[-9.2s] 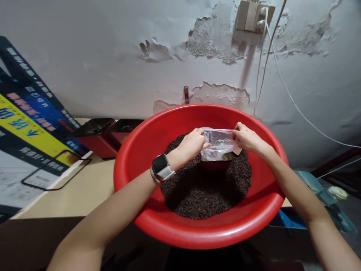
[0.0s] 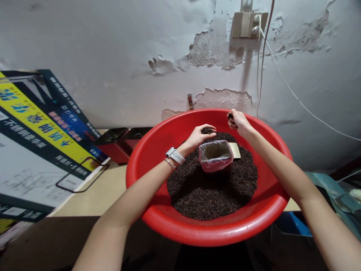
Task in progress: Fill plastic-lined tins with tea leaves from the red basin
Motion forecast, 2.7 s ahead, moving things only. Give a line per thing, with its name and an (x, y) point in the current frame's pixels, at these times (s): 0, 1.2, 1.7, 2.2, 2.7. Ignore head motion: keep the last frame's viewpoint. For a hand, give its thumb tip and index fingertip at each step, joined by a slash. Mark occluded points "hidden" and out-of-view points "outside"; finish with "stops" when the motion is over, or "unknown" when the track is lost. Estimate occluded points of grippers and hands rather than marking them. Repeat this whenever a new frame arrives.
handful of dark tea leaves: (207, 130) (231, 118) (233, 118) (199, 123) (209, 129)

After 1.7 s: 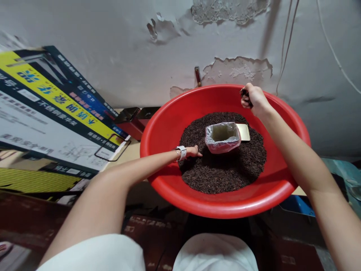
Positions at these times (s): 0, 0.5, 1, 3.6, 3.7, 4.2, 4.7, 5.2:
handful of dark tea leaves: (245, 95) (206, 101) (216, 108) hidden hidden (228, 110) (228, 115) (228, 115)
left hand: (203, 156)/(198, 150) (212, 107)/(210, 104) (222, 108)/(221, 109) (215, 116)/(217, 113) (214, 115)/(216, 112) (214, 114)/(216, 111) (214, 115)/(216, 113) (209, 109)/(211, 107)

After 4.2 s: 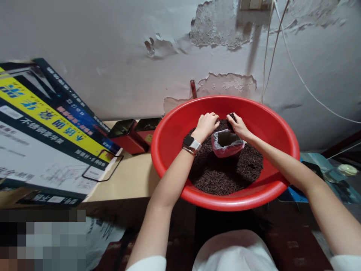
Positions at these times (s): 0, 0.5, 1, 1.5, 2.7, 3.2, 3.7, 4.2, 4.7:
handful of dark tea leaves: (231, 118) (230, 123) (230, 122) (230, 122) hidden hidden hidden hidden (218, 119)
left hand: (219, 122)/(219, 119) (219, 123)/(219, 121) (214, 118)/(214, 116) (215, 122)/(215, 119) (207, 132)/(204, 125) (205, 160)/(209, 146) (211, 160)/(211, 153) (206, 154)/(208, 151) (225, 123)/(221, 120)
right hand: (225, 115)/(229, 121) (225, 120)/(228, 124) (224, 118)/(226, 121) (224, 120)/(227, 122) (224, 127)/(221, 125) (223, 128)/(220, 128) (224, 128)/(220, 129) (226, 126)/(223, 126) (233, 119)/(230, 119)

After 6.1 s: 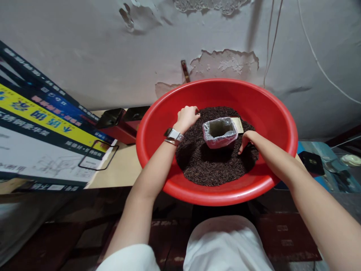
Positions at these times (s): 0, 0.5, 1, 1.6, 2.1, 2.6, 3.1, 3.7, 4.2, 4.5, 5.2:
handful of dark tea leaves: hidden hidden hidden (214, 119) (221, 111) hidden hidden hidden (209, 148) (222, 114) (224, 113)

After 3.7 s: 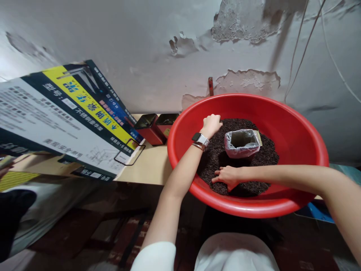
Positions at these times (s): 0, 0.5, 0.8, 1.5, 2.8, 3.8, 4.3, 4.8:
handful of dark tea leaves: hidden (233, 157) (247, 126) (248, 125) hidden hidden hidden hidden
right hand: (229, 191)/(211, 183) (235, 165)/(223, 155) (240, 133)/(240, 125) (243, 121)/(241, 123) unknown

